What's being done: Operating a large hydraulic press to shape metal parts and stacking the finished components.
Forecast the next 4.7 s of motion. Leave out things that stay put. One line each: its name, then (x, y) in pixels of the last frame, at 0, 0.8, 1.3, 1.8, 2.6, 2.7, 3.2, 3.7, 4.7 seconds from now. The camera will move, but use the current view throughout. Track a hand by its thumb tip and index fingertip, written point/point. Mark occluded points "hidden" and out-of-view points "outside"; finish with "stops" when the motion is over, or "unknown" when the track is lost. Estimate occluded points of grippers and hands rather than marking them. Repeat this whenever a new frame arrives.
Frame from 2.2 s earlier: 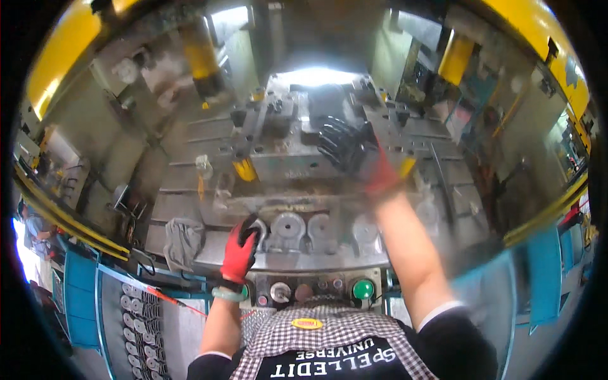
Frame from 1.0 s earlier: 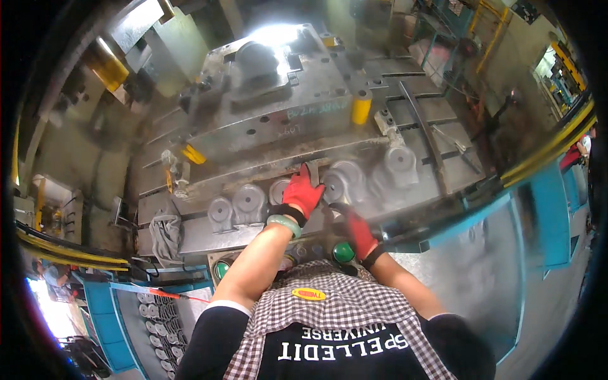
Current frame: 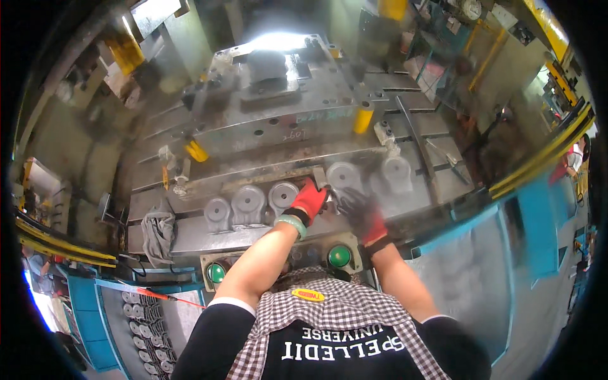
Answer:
round-headed metal bracket: (267, 68) (267, 68) (267, 68) (267, 68) (267, 68) (267, 68) (267, 68) (272, 65) (285, 189)
left hand: (328, 189)/(313, 181) (214, 239)/(217, 231) (223, 266)/(207, 270) (225, 271)/(204, 272) (224, 273)/(203, 273) (223, 273)/(202, 273) (187, 227)/(169, 225) (294, 73)/(264, 54) (303, 203)/(284, 182)
right hand: (373, 193)/(350, 190) (381, 236)/(370, 232) (344, 250)/(365, 236) (340, 253)/(365, 234) (339, 253)/(364, 235) (339, 254)/(364, 235) (341, 250)/(364, 235) (366, 243)/(364, 238) (369, 188)/(350, 184)

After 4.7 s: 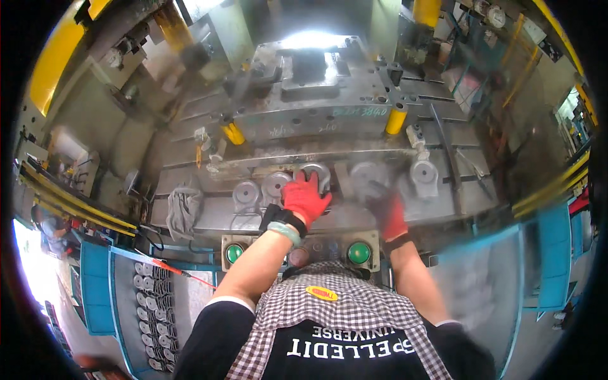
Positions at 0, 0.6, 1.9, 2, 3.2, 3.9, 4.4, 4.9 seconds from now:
round-headed metal bracket: (368, 180) (320, 67) (297, 69) (297, 69) (297, 69) (320, 57) (211, 141) (242, 192)
left hand: (328, 195)/(312, 173) (327, 210)/(313, 188) (250, 267)/(239, 259) (249, 266)/(240, 259) (243, 217)/(240, 217) (325, 62)/(305, 49) (191, 146)/(207, 142) (255, 208)/(241, 190)
right hand: (394, 188)/(376, 183) (377, 91)/(345, 81) (362, 271)/(363, 256) (362, 270)/(363, 256) (360, 269)/(361, 255) (400, 214)/(385, 207) (403, 180)/(378, 173) (402, 168)/(381, 162)

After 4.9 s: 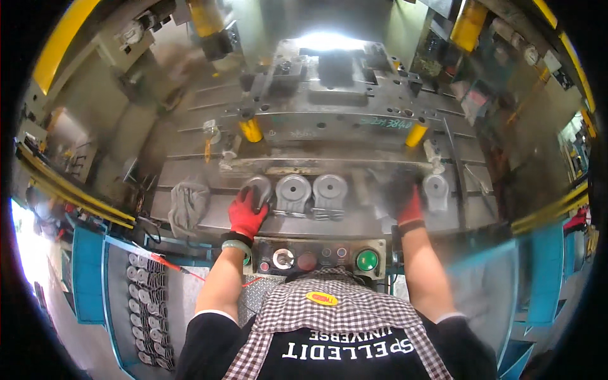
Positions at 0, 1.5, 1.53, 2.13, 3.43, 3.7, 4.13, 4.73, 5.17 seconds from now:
round-headed metal bracket: (389, 188) (402, 205) (403, 205) (351, 74) (340, 65) stops
left hand: (267, 208)/(253, 188) (275, 193)/(249, 178) (275, 193)/(249, 177) (256, 192)/(249, 183) (245, 258)/(224, 251) (244, 257)/(222, 250) (244, 255)/(224, 248) (245, 253)/(232, 252) (347, 74)/(322, 54)
right hand: (417, 181)/(398, 173) (424, 222)/(409, 211) (427, 222)/(410, 211) (391, 89)/(366, 78) (368, 281)/(369, 263) (370, 278)/(367, 263) (367, 274)/(367, 262) stops

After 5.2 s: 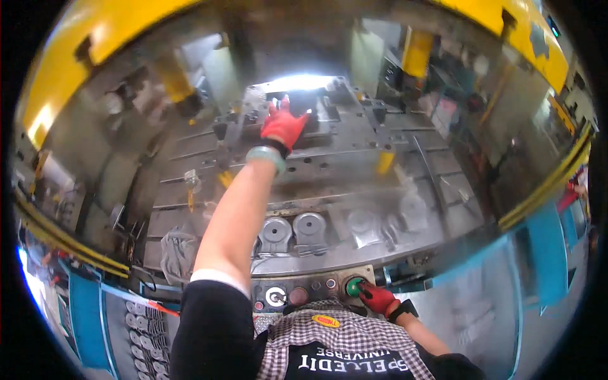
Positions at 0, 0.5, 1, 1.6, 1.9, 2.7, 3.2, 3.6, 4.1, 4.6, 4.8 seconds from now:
round-headed metal bracket: (302, 103) (296, 106) (214, 231) (241, 239) stops
round-headed metal bracket: (364, 226) (364, 226) (362, 224) (345, 167) (299, 111) (297, 107) stops
left hand: (307, 116)/(283, 100) (292, 95)/(287, 91) (213, 237)/(215, 228) (257, 262)/(244, 241) (238, 263)/(223, 245) (238, 297)/(230, 291) (247, 306)/(234, 294) (246, 305)/(235, 293) (245, 306)/(235, 296) (298, 129)/(276, 114) (318, 115)/(288, 93)
right hand: (360, 297)/(360, 286) (386, 246)/(374, 240) (387, 226)/(366, 225) (391, 182)/(363, 175) (337, 109)/(316, 100) (349, 260)/(345, 254) (352, 304)/(356, 289) (352, 302)/(356, 288) (353, 301)/(355, 288) (364, 284)/(362, 282) (377, 279)/(374, 272)

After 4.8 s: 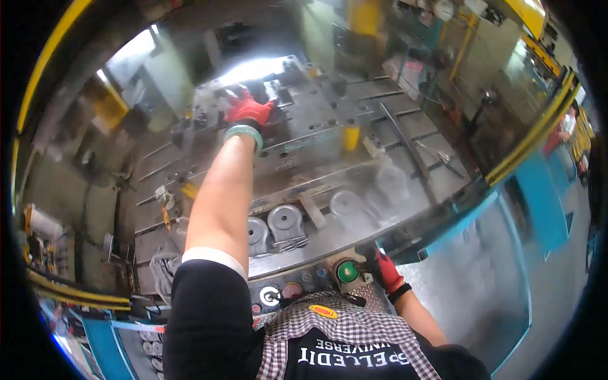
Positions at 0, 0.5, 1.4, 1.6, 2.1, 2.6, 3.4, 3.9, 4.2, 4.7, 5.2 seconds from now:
round-headed metal bracket: (253, 94) (224, 127) (287, 220) stops
round-headed metal bracket: (348, 207) (351, 207) (267, 103) (260, 91) (250, 97) (250, 97) (250, 97) (250, 97) (250, 97) (253, 91) (212, 195)
left hand: (274, 101)/(240, 85) (221, 150)/(229, 134) (307, 244)/(292, 222) (309, 246)/(296, 225) (252, 262)/(246, 254) (232, 297)/(220, 297) (230, 298)/(221, 300) (215, 290)/(206, 290) (213, 150)/(198, 136) (265, 99)/(244, 84) (203, 212)/(202, 194)
right hand: (369, 259)/(365, 252) (377, 210)/(355, 207) (308, 102)/(283, 97) (280, 76)/(260, 73) (314, 163)/(289, 176) (353, 286)/(350, 270) (352, 283)/(349, 269) (355, 284)/(353, 271) (355, 278)/(350, 266) (421, 221)/(404, 214) (421, 189)/(403, 189)

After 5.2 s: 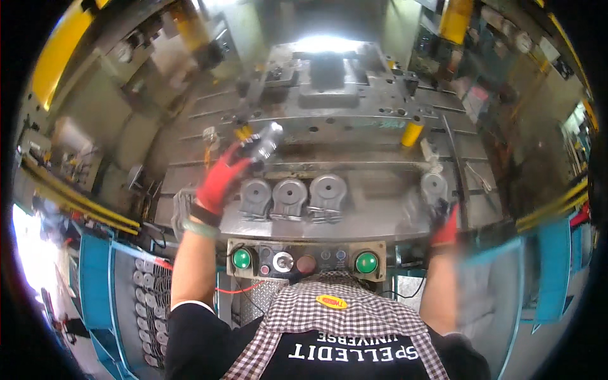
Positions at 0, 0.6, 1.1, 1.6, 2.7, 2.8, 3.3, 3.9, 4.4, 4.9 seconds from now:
grey cloth rag: (181, 209) (181, 209) (181, 209) (181, 209) (193, 206) (178, 208) (147, 112) (293, 66) (289, 66) (265, 76)
round-headed metal bracket: (263, 144) (285, 194) stops
left hand: (249, 158)/(252, 142) (300, 217)/(286, 191) (259, 206)/(250, 189) (227, 205)/(222, 193) (181, 223)/(173, 221) (159, 210)/(153, 203) (166, 127)/(152, 106) (271, 114)/(265, 86) (267, 83)/(262, 61) (241, 87)/(238, 67)
right hand: (457, 204)/(440, 199) (456, 190)/(433, 178) (460, 206)/(452, 190) (447, 182)/(433, 171) (415, 189)/(409, 185) (414, 186)/(409, 178) (174, 134)/(166, 119) (325, 28)/(321, 12) (321, 20)/(328, 11) (308, 14)/(308, 3)

